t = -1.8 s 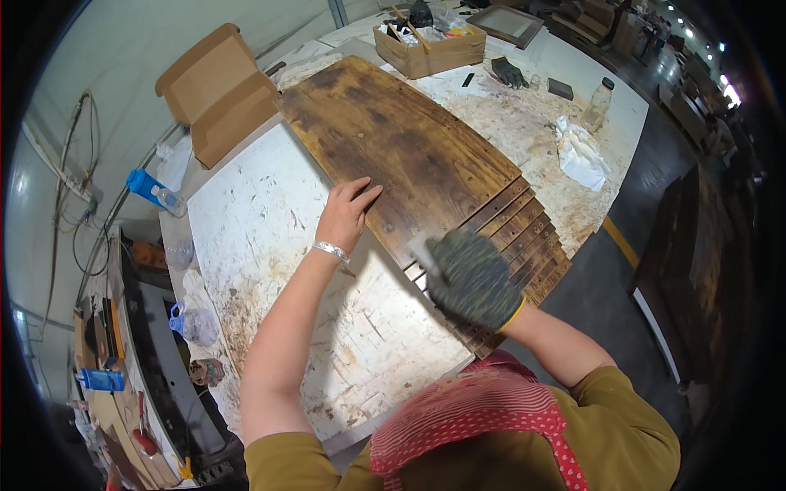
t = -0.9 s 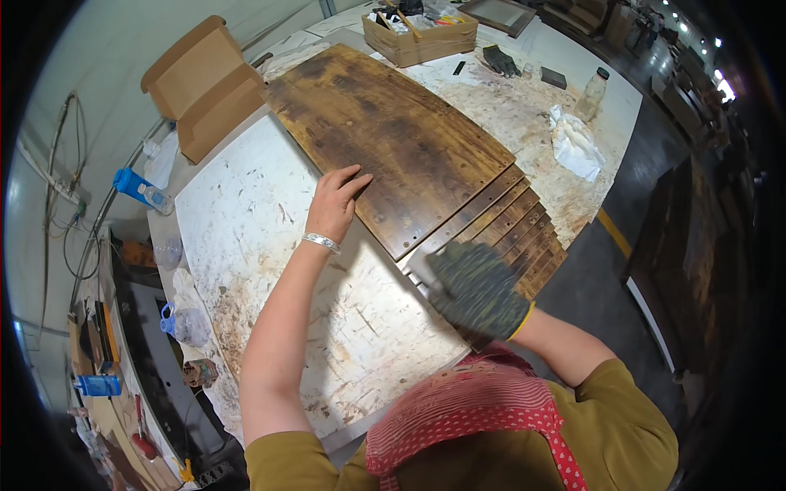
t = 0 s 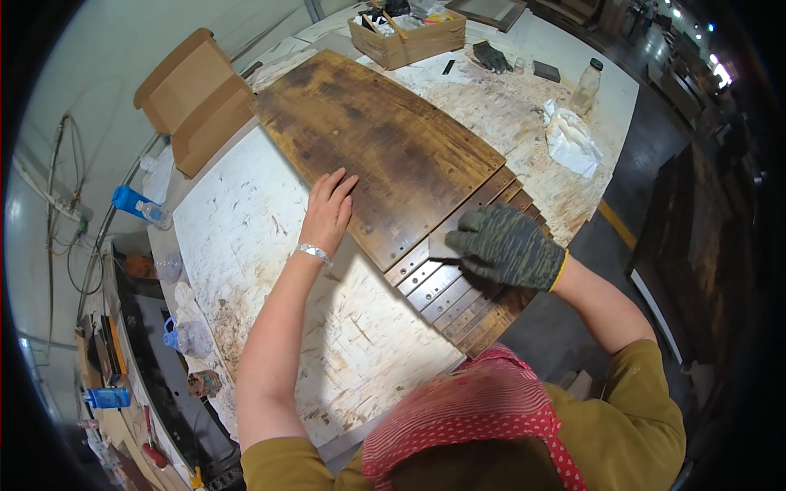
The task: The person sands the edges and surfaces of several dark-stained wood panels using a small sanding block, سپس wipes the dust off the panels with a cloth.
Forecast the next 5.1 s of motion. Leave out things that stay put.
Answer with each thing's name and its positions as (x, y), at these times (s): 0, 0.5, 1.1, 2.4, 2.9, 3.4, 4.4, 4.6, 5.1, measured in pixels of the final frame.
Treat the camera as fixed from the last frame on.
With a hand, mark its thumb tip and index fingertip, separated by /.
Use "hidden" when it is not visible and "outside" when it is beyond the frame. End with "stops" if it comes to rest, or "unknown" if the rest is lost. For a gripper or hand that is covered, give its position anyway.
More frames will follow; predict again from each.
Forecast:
small gray sanding block: (445, 244) (523, 173) (522, 204) (448, 260) (459, 258) (492, 222) (446, 268) (500, 219) (439, 257)
right hand: (455, 272)/(441, 244) (534, 194)/(530, 171) (531, 223)/(532, 194) (464, 268)/(448, 235) (469, 280)/(463, 258) (496, 242)/(503, 227) (455, 287)/(454, 257) (506, 234)/(507, 207) (426, 295)/(423, 261)

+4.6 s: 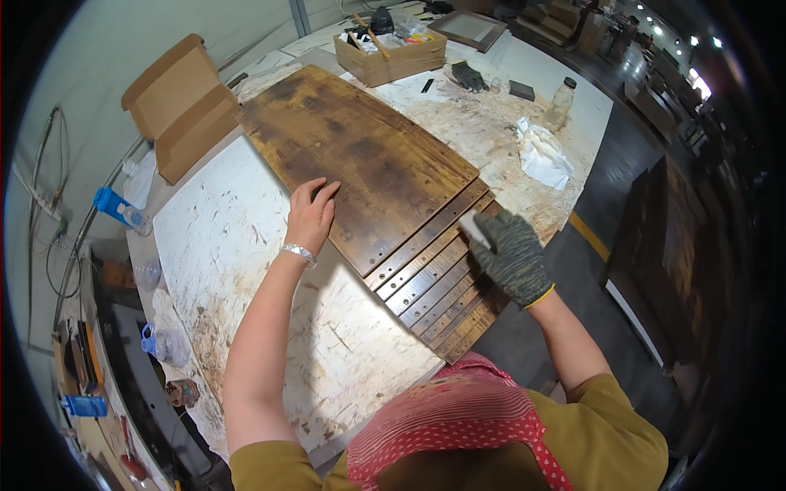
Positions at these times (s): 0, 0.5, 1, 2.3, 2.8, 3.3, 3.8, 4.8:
small gray sanding block: (474, 228) (416, 263) (424, 277) (508, 221) (516, 209) (484, 200) (467, 232) (364, 352)
right hand: (479, 242)/(481, 217) (404, 300)/(400, 267) (435, 299)/(425, 274) (508, 242)/(509, 222) (502, 238)/(503, 213) (486, 223)/(482, 194) (481, 256)/(478, 230) (373, 360)/(363, 336)

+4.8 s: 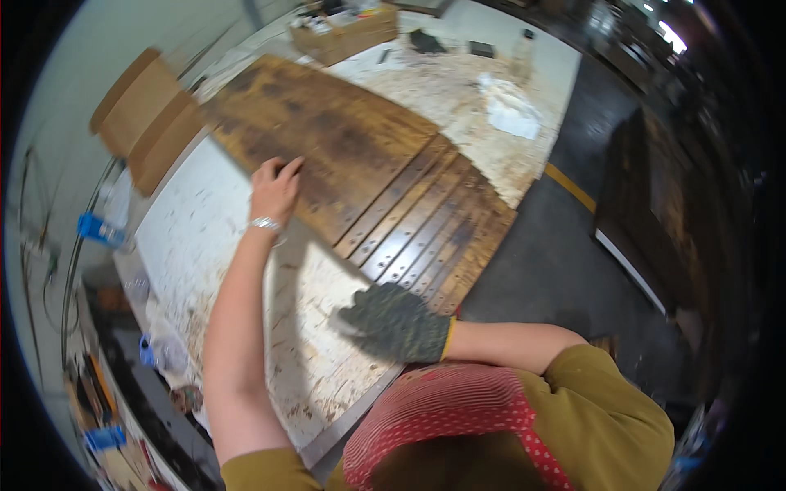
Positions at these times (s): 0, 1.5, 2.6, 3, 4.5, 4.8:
small gray sanding block: (344, 322) (222, 392) hidden hidden hidden hidden
stained white cloth: (510, 107) (510, 107) (455, 109) (404, 149) (423, 169) (375, 311)
left hand: (293, 179)/(297, 162) (253, 286)/(252, 267) (299, 178)/(290, 157) stops
right hand: (358, 331)/(345, 308) (479, 158)/(479, 134) (459, 120)/(457, 104) (417, 159)/(409, 141) (430, 158)/(426, 134) (380, 299)/(353, 283)

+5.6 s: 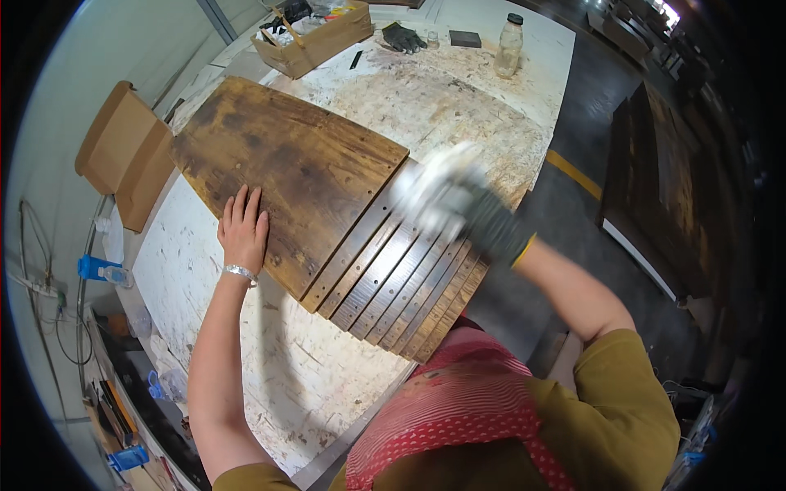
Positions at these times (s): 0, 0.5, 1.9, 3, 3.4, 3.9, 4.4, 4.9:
stained white cloth: (432, 187) (430, 219) (425, 282) (488, 213) (485, 212) (428, 339) (479, 246) (433, 347)
right hand: (444, 225)/(431, 205) (429, 230)/(411, 206) (437, 292)/(421, 266) (482, 234)/(478, 211) (477, 256)/(465, 228) (452, 294)/(440, 296) (471, 279)/(463, 256) (444, 367)/(435, 351)

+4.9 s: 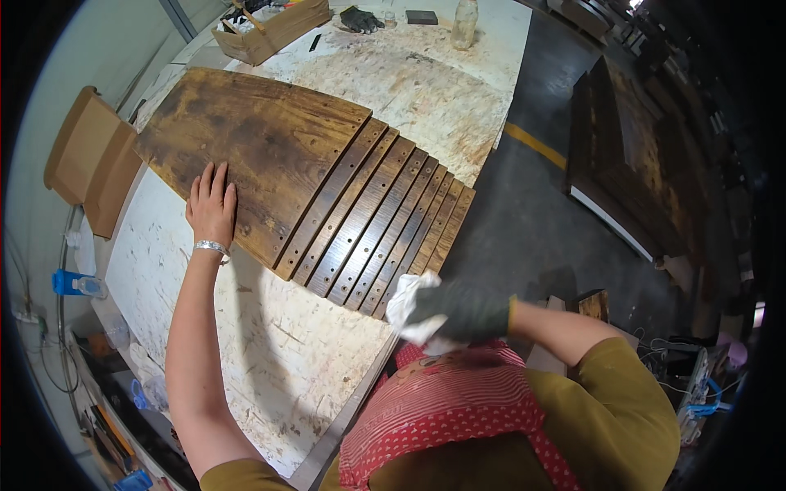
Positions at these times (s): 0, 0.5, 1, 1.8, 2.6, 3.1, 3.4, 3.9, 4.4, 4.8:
stained white cloth: (415, 309) (404, 290) (466, 188) (473, 249) (419, 273) (441, 235) (487, 197) (495, 184) (447, 210) (483, 159)
right hand: (431, 329)/(419, 314) (410, 320)/(393, 299) (463, 226)/(452, 201) (495, 221)/(486, 201) (431, 310)/(413, 297) (453, 270)/(433, 252) (483, 216)/(481, 199) (500, 213)/(490, 185) (463, 245)/(448, 225) (491, 191)/(482, 168)

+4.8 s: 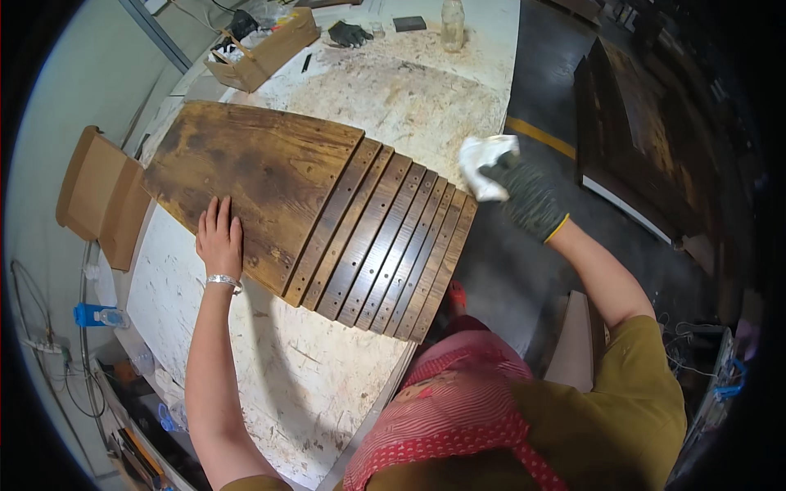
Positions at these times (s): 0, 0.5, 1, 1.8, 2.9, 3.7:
stained white cloth: (485, 164) (473, 165) (470, 155) (427, 121) (450, 114) (450, 114)
right hand: (496, 197)/(484, 174) (477, 194)/(464, 176) (474, 181)/(464, 159) (431, 147)/(421, 131) (370, 133)/(362, 148) (378, 177)/(365, 164)

